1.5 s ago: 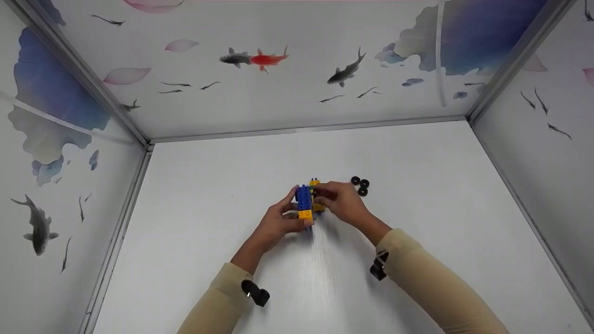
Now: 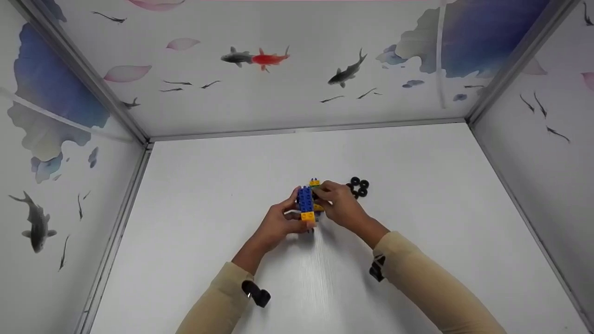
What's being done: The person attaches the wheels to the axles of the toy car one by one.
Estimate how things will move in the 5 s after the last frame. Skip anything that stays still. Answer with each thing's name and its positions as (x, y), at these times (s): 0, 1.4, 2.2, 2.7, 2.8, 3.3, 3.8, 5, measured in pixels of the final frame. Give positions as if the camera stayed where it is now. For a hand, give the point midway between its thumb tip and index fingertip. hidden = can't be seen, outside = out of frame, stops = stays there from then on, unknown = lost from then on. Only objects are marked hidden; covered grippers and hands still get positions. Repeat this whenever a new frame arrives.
small black toy wheel: (364, 184) (364, 184) (364, 184) (364, 184) (364, 184) (364, 183) (365, 184) (374, 194)
right hand: (317, 196) (319, 197) (335, 196) (352, 196) (355, 196) (365, 194) (367, 193) (375, 196)

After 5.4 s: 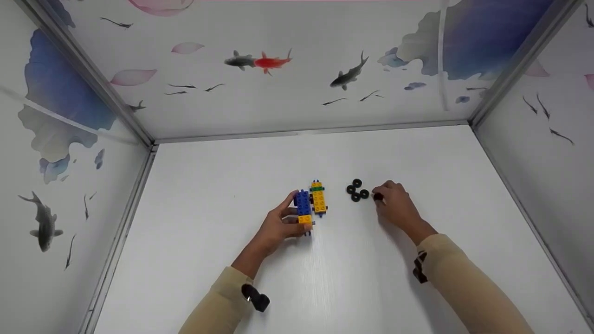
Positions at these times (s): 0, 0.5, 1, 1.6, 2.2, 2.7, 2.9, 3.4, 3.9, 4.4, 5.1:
small black toy wheel: (378, 196) (375, 193) (363, 190) (350, 193) (343, 196) (337, 198) (335, 200) (332, 205) (329, 210) (322, 213) (318, 216)
right hand: (378, 198) (375, 194) (362, 191) (349, 197) (343, 201) (337, 204) (335, 205) (331, 209) (329, 213) (322, 217) (318, 220)

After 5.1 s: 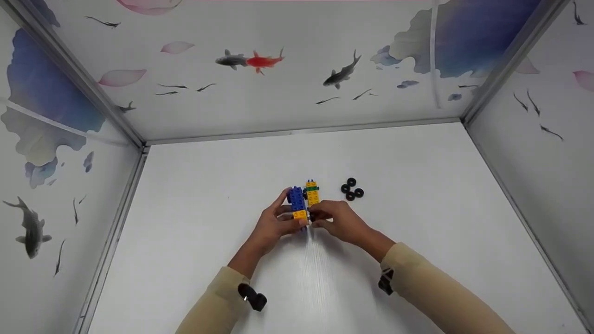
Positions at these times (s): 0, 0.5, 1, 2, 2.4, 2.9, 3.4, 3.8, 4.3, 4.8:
blue and yellow toy brick car: (298, 205) (297, 206) (300, 206) (304, 206) (303, 206) (301, 205) (299, 204) (296, 205) (293, 206) (283, 203)
small black toy wheel: (305, 195) (305, 195) (307, 196) (312, 195) (309, 195) (308, 195) (306, 193) (304, 194) (302, 195) (291, 192)
small black toy wheel: (313, 216) (311, 217) (313, 218) (315, 218) (314, 218) (312, 217) (311, 217) (308, 217) (305, 218) (293, 214)

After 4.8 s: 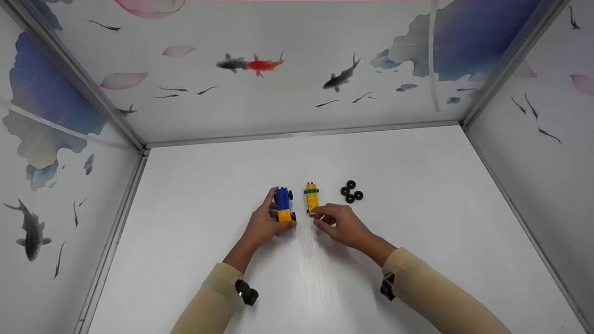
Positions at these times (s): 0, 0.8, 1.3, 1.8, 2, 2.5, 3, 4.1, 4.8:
blue and yellow toy brick car: (283, 205) (274, 203) (270, 203) stops
small black toy wheel: (291, 195) (281, 194) (276, 195) stops
small black toy wheel: (293, 216) (283, 215) (279, 214) stops
left hand: (290, 204) (281, 203) (277, 201) (273, 202) (272, 202) (271, 194) (275, 186) (316, 196) (321, 204)
right hand: (316, 220) (321, 217) (321, 217) (321, 218) (322, 219) (325, 217) (337, 213) (349, 202) (351, 203)

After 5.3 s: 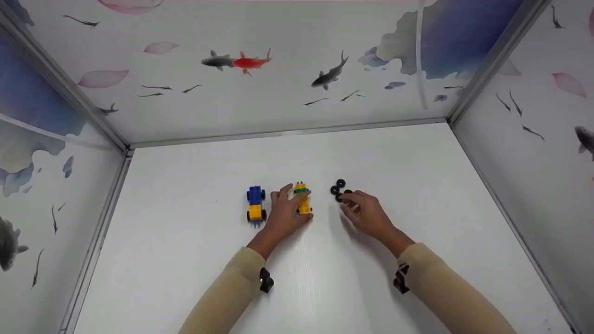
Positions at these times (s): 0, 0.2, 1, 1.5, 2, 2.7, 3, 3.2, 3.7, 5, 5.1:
small black toy wheel: (348, 193) (348, 193) (348, 193) (348, 193) (348, 194) (354, 199) (354, 201) (353, 201) (341, 196) (316, 196) (316, 196)
left hand: (316, 203) (316, 203) (314, 201) (312, 201) (311, 200) (307, 201) (306, 201) (305, 202) (298, 196) (307, 203) (307, 202)
right hand: (344, 203) (344, 204) (346, 203) (351, 200) (351, 200) (356, 205) (356, 206) (354, 203) (342, 198) (317, 197) (316, 198)

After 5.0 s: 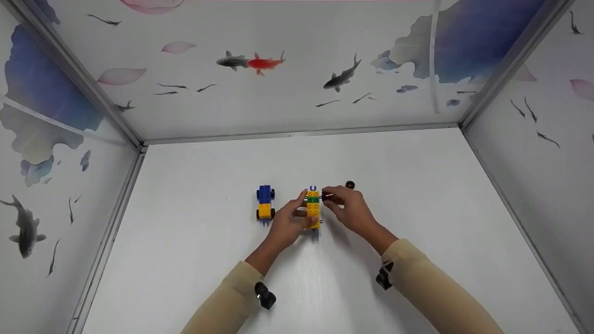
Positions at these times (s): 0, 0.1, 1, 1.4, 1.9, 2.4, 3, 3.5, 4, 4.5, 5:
small black toy wheel: (326, 197) (326, 197) (324, 197) (323, 198) (321, 198) (321, 198) (320, 196) (314, 192) stops
right hand: (326, 198) (326, 198) (326, 199) (325, 199) (324, 198) (323, 198) (322, 196) (326, 197) (344, 198) (350, 203) (352, 207)

